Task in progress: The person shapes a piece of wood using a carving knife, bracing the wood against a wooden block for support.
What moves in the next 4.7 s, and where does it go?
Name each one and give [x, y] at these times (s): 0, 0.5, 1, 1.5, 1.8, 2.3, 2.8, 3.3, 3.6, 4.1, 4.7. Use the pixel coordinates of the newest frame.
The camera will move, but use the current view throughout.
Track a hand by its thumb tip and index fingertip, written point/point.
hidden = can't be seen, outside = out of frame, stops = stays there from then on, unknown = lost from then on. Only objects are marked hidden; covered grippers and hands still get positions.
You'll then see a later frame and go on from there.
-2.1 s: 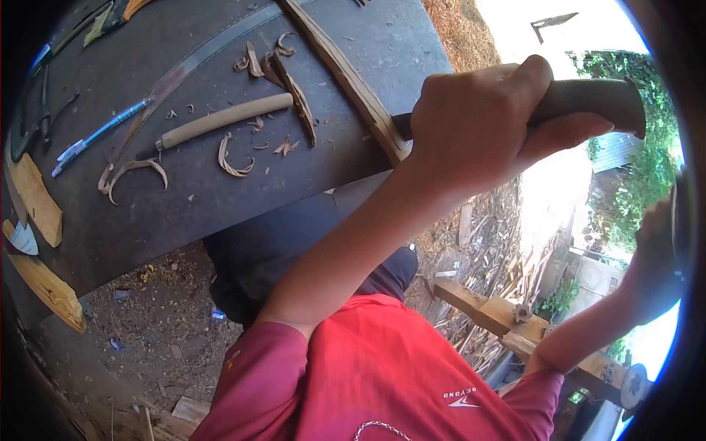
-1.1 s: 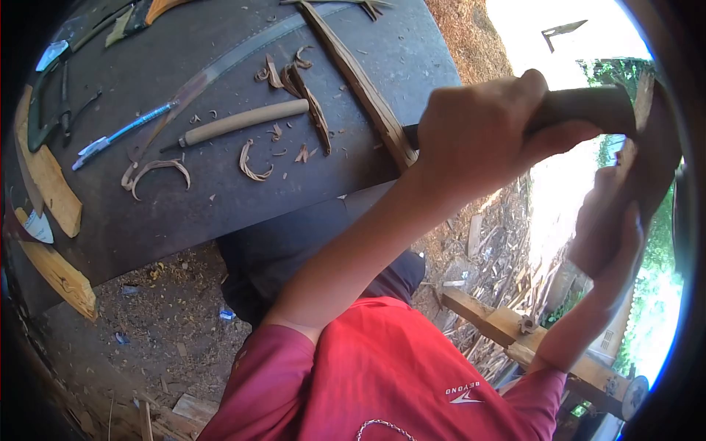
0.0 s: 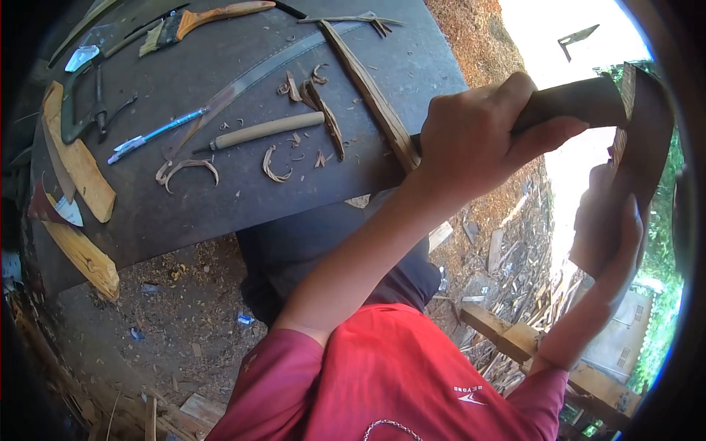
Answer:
wooden-handled chisel: [537, 110] [544, 130] [544, 137] [544, 143] [542, 144] [538, 144] [521, 69] [507, 65] [501, 76] outside [544, 137]
dark wooden block: [631, 171] [673, 209] [674, 205] [665, 211] [661, 228] [658, 226] [554, 240] [400, 232] [392, 238] [395, 233] [471, 238]
long tapered wood piece: [372, 94] [372, 94] [372, 94] [372, 94] [372, 94] [372, 94] [372, 94] [417, 136] [416, 137] [420, 115] [404, 77]
left hand: [570, 137]/[520, 113] [572, 158]/[524, 126] [567, 167]/[522, 129] [567, 173]/[523, 134] [567, 173]/[525, 137] [565, 169]/[522, 137] [562, 79]/[520, 88] [517, 2]/[510, 59] [519, 7]/[502, 63] unknown
right hand: [640, 195]/[613, 158] [630, 213]/[615, 184] [636, 208]/[616, 170] [626, 238]/[617, 191] [620, 243]/[613, 198] [632, 241]/[616, 198] [523, 270]/[549, 215] [418, 266]/[433, 220] [410, 271]/[429, 228] [419, 275]/[435, 229] [465, 265]/[486, 234]

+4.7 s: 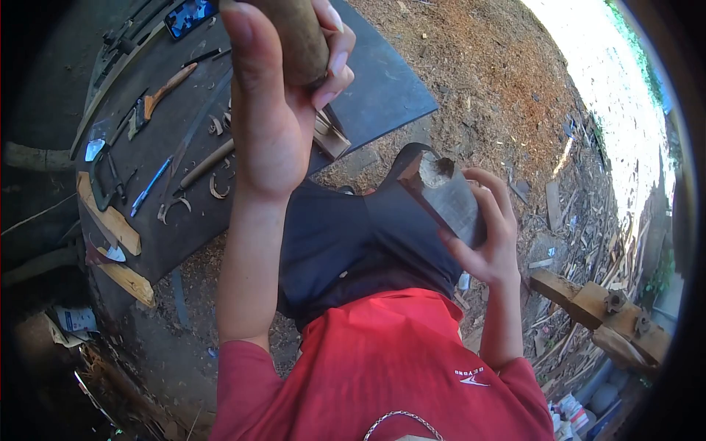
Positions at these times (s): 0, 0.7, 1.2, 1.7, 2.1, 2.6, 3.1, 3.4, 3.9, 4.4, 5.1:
wooden-handled chisel: [303, 55] [317, 53] [315, 57] [280, 41] [320, 58] [192, 88] [138, 154] [226, 193] [274, 217] [255, 229] [245, 244]
dark wooden block: [443, 198] [478, 171] [471, 175] hidden hidden [492, 16] [344, 64] [358, 72] stops
long tapered wood piece: [323, 130] [323, 130] [323, 130] [323, 130] [323, 130] [323, 130] [323, 130] [323, 130] [240, 123] [248, 142] [236, 153]
thin wood sliver: hidden hidden hidden hidden hidden hidden hidden [317, 117] [308, 149] [299, 183] [289, 196]
left hand: [168, 27]/[320, 24] [194, 116]/[343, 55] [210, 111]/[338, 56] [240, 95]/[345, 72] [338, 90]/[359, 68] [119, 106]/[213, 43] [83, 177]/[142, 119] [260, 176]/[256, 184] [302, 206]/[295, 205] [282, 210]/[282, 212] [271, 231]/[271, 231]
right hand: [445, 231]/[460, 188] [463, 205]/[481, 169] [461, 206]/[475, 170] unknown

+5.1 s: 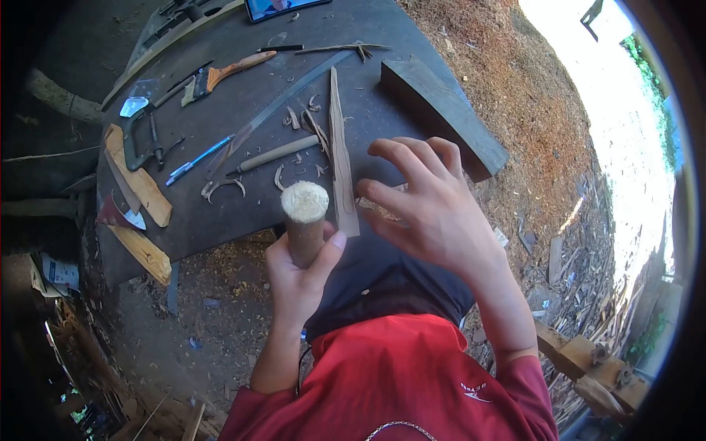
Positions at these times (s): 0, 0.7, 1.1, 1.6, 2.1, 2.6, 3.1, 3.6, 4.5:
wooden-handled chisel: [306, 243] [296, 243] [285, 242] [248, 281] [192, 234] [193, 223] [169, 172] [248, 123] [406, 136]
dark wooden block: [443, 114] [443, 114] [443, 114] [443, 114] [443, 114] [443, 114] [443, 114] [434, 105] [625, 78]
long tapered wood piece: [340, 152] [332, 177] [315, 170] [366, 252] [359, 163] [346, 145] [343, 175] [354, 177] [354, 177]
left hand: [338, 235]/[333, 235] [328, 236]/[324, 243] [322, 239]/[315, 240] [293, 293]/[273, 267] [210, 232]/[218, 209] [214, 210]/[216, 204] [151, 194]/[176, 117] [247, 136]/[265, 74] [459, 177]/[385, 115]
right hand: [379, 214]/[371, 190] [361, 260]/[362, 249] [359, 284]/[370, 277] [404, 243]/[382, 218] [380, 173]/[380, 157] [366, 164]/[365, 148] [380, 179]/[365, 140] [436, 130]/[465, 96] [589, 114]/[575, 87]

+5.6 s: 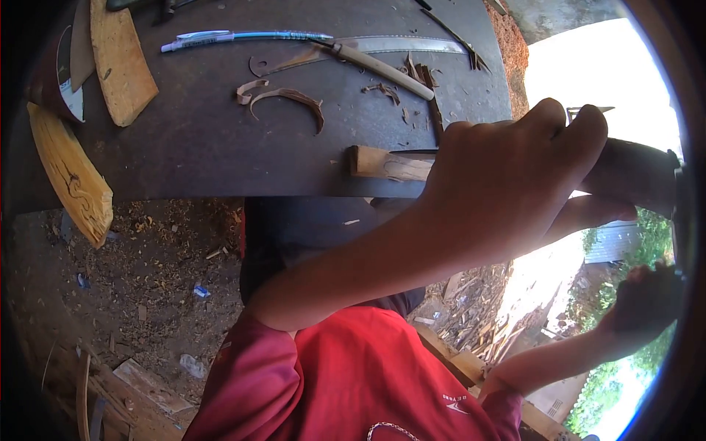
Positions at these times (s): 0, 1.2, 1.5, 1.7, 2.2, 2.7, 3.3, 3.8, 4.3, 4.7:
wooden-handled chisel: [596, 171] [606, 179] [604, 168] [603, 170] [599, 168] [595, 165] [574, 231] [537, 268] [493, 268] [575, 254]
dark wooden block: [667, 281] [651, 240] [645, 227] hidden hidden [668, 260] [661, 249] [486, 180] [480, 199] [474, 176]
left hand: [604, 225]/[575, 131] [600, 229]/[577, 131] [598, 219]/[575, 123] [598, 218]/[575, 121] [597, 216]/[573, 121] [596, 207]/[568, 116] [566, 232]/[569, 181] [540, 246]/[551, 231] [514, 269]/[523, 271] [580, 267]/[573, 227]

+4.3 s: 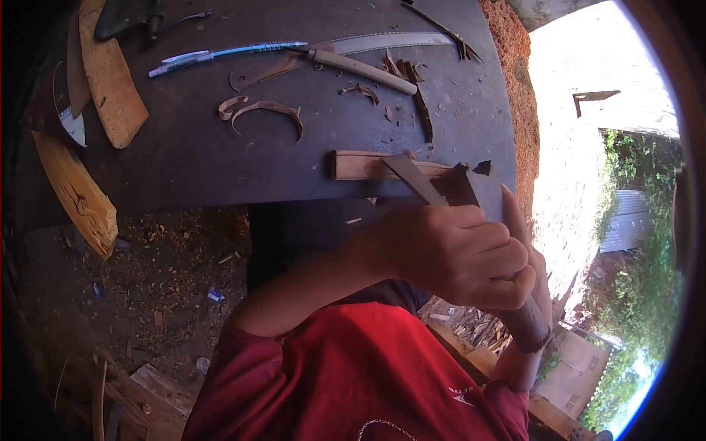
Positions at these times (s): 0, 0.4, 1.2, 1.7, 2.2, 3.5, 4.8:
wooden-handled chisel: [485, 265] [572, 248] [591, 196] [595, 192] [592, 193] [583, 164] [578, 156]
dark wooden block: [474, 193] [469, 169] hidden hidden [631, 242] [651, 228] [654, 225]
left hand: [509, 265]/[517, 267] [579, 262]/[567, 218] [589, 241]/[576, 158] [592, 237]/[576, 150] [597, 233]/[569, 151] [596, 215]/[567, 131] [586, 211]/[559, 125]
right hand: [478, 254]/[503, 191] [483, 271]/[491, 243] [474, 265]/[482, 252] [475, 265]/[486, 245] [642, 236]/[636, 200] unknown

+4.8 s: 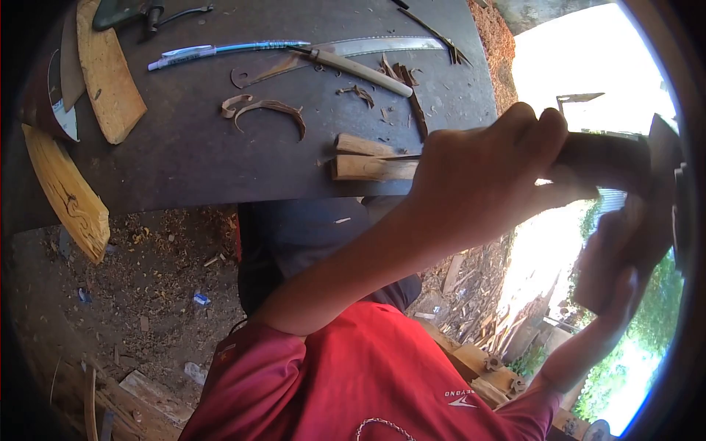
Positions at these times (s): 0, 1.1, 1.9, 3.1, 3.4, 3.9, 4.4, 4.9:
wooden-handled chisel: [565, 158] [543, 159] [543, 168] [539, 166] [544, 161] [485, 111] [364, 108] [246, 92]
dark wooden block: [638, 220] [629, 217] [642, 238] [534, 222] [485, 227] [481, 214] stops
short split wood offcut: [366, 146] [366, 146] [366, 146] [366, 146] [366, 146] [390, 150] [412, 155] [384, 138]
left hand: [573, 208]/[548, 130] [563, 199]/[549, 132] [561, 209]/[548, 137] [560, 205]/[553, 142] [562, 205]/[543, 129] [551, 85]/[477, 64] [133, 156]/[413, 70] [114, 78]/[284, 56]
right hand: [656, 276]/[661, 220] [633, 257]/[628, 209] [623, 276]/[629, 225] [516, 234]/[552, 184] [475, 255]/[503, 191] stops

